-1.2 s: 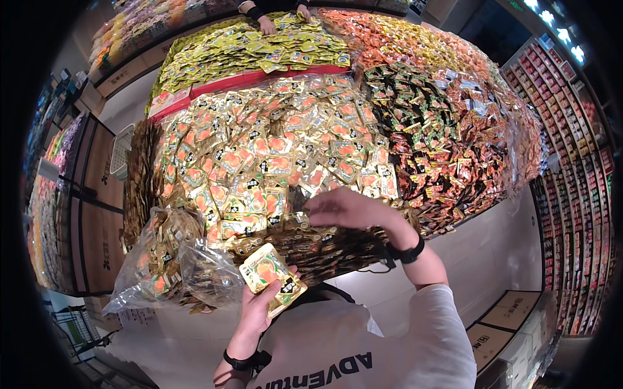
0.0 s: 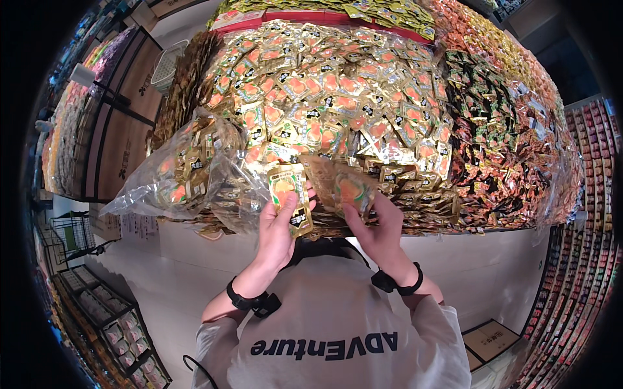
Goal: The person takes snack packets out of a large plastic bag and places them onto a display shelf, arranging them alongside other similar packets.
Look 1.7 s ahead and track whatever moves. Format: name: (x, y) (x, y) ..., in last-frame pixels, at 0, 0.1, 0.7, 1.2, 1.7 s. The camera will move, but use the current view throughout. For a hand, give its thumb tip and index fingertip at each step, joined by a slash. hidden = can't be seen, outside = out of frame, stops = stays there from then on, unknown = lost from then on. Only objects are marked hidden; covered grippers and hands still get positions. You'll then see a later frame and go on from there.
stack of gold peach snack packets: (290, 196) (295, 195) (305, 199) (372, 93) hidden
gold peach snack packet: (341, 188) (314, 202) (304, 191) (377, 86) hidden
left hand: (292, 193)/(301, 184) (288, 191)/(305, 180) (299, 198)/(307, 186) (299, 199)/(316, 189) (302, 225)/(314, 220)
right hand: (343, 210)/(349, 197) (330, 221)/(332, 208) (316, 212)/(330, 184) (376, 109)/(375, 101) (370, 98)/(367, 106)

